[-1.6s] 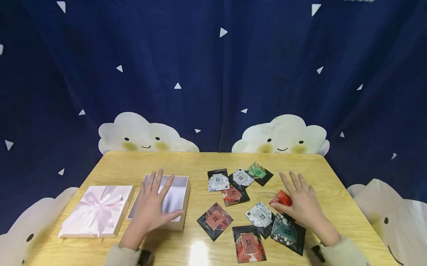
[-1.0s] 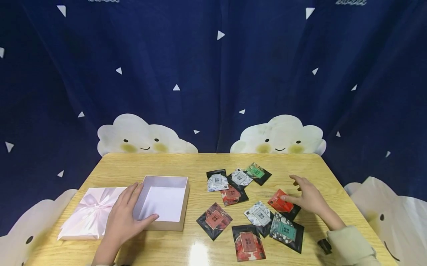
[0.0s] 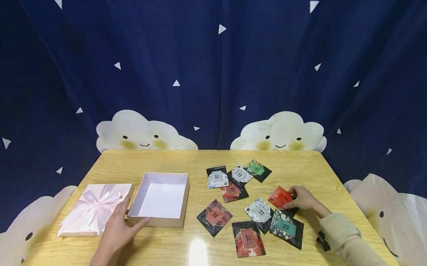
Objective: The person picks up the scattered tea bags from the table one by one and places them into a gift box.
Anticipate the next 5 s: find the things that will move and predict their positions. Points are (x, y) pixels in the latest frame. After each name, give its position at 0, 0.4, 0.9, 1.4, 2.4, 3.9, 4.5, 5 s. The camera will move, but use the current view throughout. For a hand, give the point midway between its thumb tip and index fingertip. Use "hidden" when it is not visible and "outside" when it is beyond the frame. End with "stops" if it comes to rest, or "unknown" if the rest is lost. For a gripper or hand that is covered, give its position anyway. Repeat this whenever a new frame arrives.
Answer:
bright red and black tea bag: (284, 201) (284, 199) (285, 191) (280, 183) (259, 171) (220, 169) (201, 174) (183, 180)
right hand: (288, 201) (294, 196) (295, 187) (288, 180) (270, 166) (231, 163) (213, 167) (195, 173)

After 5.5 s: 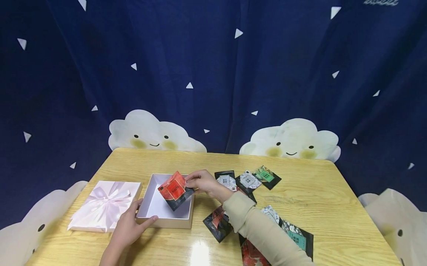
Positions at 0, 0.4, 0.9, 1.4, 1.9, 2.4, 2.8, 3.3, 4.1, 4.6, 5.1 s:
bright red and black tea bag: (175, 190) (171, 195) (167, 206) stops
teal-label floral black tea bag: (298, 238) (298, 238) (298, 238) (298, 238) (298, 238) (298, 238) (298, 238) (298, 238) (298, 238) (314, 255) (311, 255)
right hand: (187, 183) (180, 188) (186, 188) (197, 190) (211, 190) (227, 191) (240, 193) (260, 195) (286, 214) (294, 228) (295, 233)

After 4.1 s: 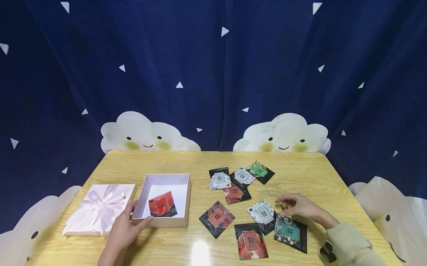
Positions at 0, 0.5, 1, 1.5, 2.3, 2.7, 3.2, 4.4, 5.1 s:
teal-label floral black tea bag: (290, 233) (291, 234) (290, 235) (292, 232) (285, 222) (277, 215) (266, 208) (243, 190) (229, 181)
right hand: (280, 207) (287, 220) (289, 224) (292, 217) (288, 206) (281, 200) (271, 195) (251, 179) (235, 170)

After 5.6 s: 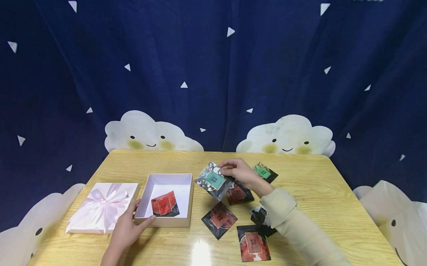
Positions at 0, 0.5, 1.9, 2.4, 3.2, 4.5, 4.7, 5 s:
teal-label floral black tea bag: (215, 181) (199, 180) (164, 197) (164, 203) stops
right hand: (221, 169) (206, 168) (172, 186) (175, 186) (187, 178) (230, 162) (237, 162) (247, 159)

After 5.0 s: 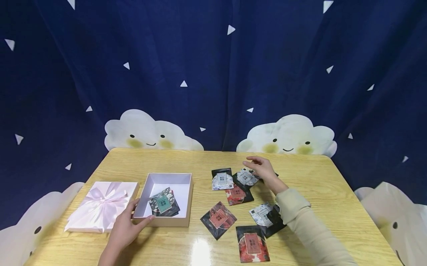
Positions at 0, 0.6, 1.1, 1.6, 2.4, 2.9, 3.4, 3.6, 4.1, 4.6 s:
green-label black tea bag: (265, 173) (265, 173) (265, 173) (263, 173) (263, 173) (267, 173) (270, 170) (270, 167) (270, 164) (260, 163)
right hand: (247, 160) (262, 157) (265, 164) (267, 169) (271, 176) (276, 173) (281, 167) (281, 164) (282, 162) (274, 160)

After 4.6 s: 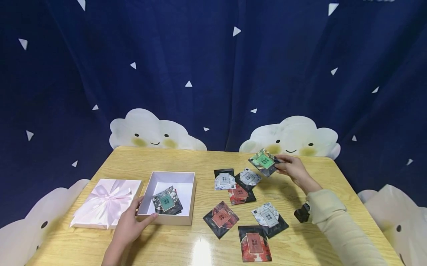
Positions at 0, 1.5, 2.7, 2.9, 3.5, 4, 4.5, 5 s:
green-label black tea bag: (264, 163) (229, 165) (198, 174) (192, 176) (175, 188) (167, 198) (166, 203) (167, 206)
right hand: (277, 160) (242, 160) (210, 169) (204, 171) (187, 182) (179, 190) (178, 191) (183, 188)

